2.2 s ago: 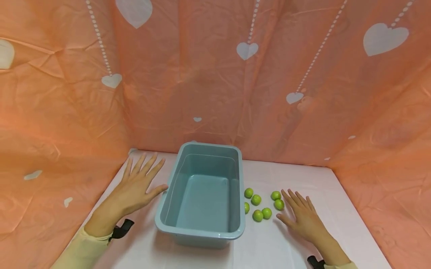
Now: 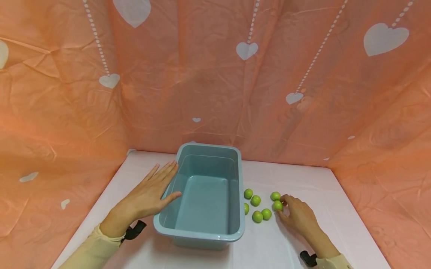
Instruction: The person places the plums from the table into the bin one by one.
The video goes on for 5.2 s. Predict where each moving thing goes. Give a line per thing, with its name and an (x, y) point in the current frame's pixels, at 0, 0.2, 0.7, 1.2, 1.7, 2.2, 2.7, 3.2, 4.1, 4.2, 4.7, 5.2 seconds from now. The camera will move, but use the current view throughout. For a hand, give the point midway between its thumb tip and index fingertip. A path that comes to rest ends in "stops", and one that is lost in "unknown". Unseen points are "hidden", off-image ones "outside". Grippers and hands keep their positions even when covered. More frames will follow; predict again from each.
green plum: (277, 206) (276, 202) (269, 193) (258, 182) (248, 173) (234, 169) (218, 170) (204, 174) (198, 181) (199, 181) (201, 185) (202, 187)
right hand: (277, 207) (275, 204) (268, 196) (257, 185) (247, 176) (233, 173) (216, 173) (203, 178) (196, 183) (196, 184) (198, 187) (199, 189)

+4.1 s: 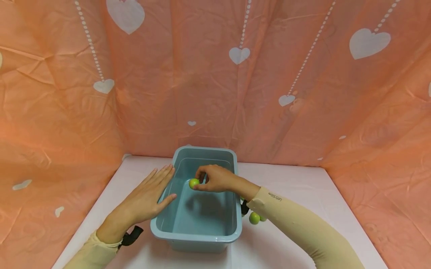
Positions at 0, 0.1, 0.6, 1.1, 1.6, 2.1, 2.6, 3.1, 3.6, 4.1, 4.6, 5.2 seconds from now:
green plum: (194, 183) (195, 184) (197, 187) (198, 190) (196, 204) stops
right hand: (192, 186) (192, 187) (195, 190) (196, 192) (195, 190) (197, 187) (203, 182) (216, 174) (230, 174) (243, 179) (257, 187) (268, 192)

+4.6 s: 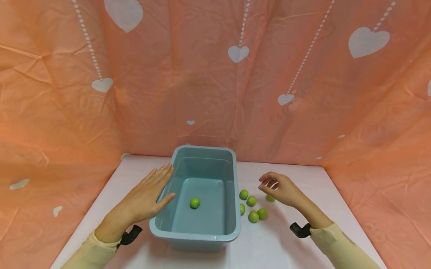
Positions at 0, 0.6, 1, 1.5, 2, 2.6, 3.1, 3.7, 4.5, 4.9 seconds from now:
green plum: (270, 197) (270, 197) (270, 197) (270, 197) (271, 197) (270, 195) (266, 189) (258, 179) (248, 167) (240, 164)
right hand: (256, 186) (268, 192) (269, 194) (268, 198) (268, 198) (267, 197) (263, 191) (255, 181) (245, 169) (237, 166)

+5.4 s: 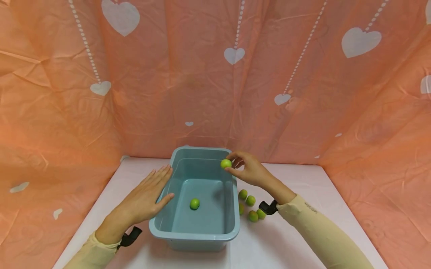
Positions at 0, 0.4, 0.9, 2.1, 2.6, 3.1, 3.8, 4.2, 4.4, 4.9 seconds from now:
green plum: (226, 164) (220, 164) (211, 165) (201, 170) (198, 174) (200, 176) (202, 180) (202, 180) (181, 203) (181, 203)
right hand: (223, 166) (217, 166) (208, 167) (198, 172) (195, 175) (197, 177) (199, 181) (199, 181) (198, 180) (197, 176)

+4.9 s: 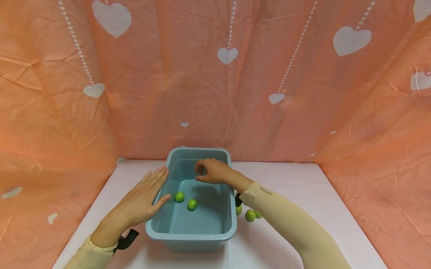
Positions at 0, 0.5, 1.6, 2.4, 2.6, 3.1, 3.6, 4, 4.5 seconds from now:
right hand: (193, 177) (199, 168) (229, 170) (247, 195) (250, 199) (253, 207) (254, 213) stops

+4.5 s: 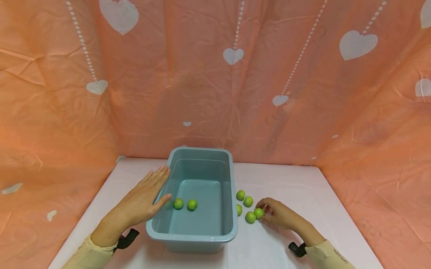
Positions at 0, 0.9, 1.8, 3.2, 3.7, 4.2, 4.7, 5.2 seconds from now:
green plum: (259, 214) (256, 198) (248, 175) (214, 149) (203, 149) (196, 155) (202, 165) (207, 172)
right hand: (256, 215) (254, 201) (246, 178) (211, 153) (199, 151) (194, 159) (199, 168) (204, 173)

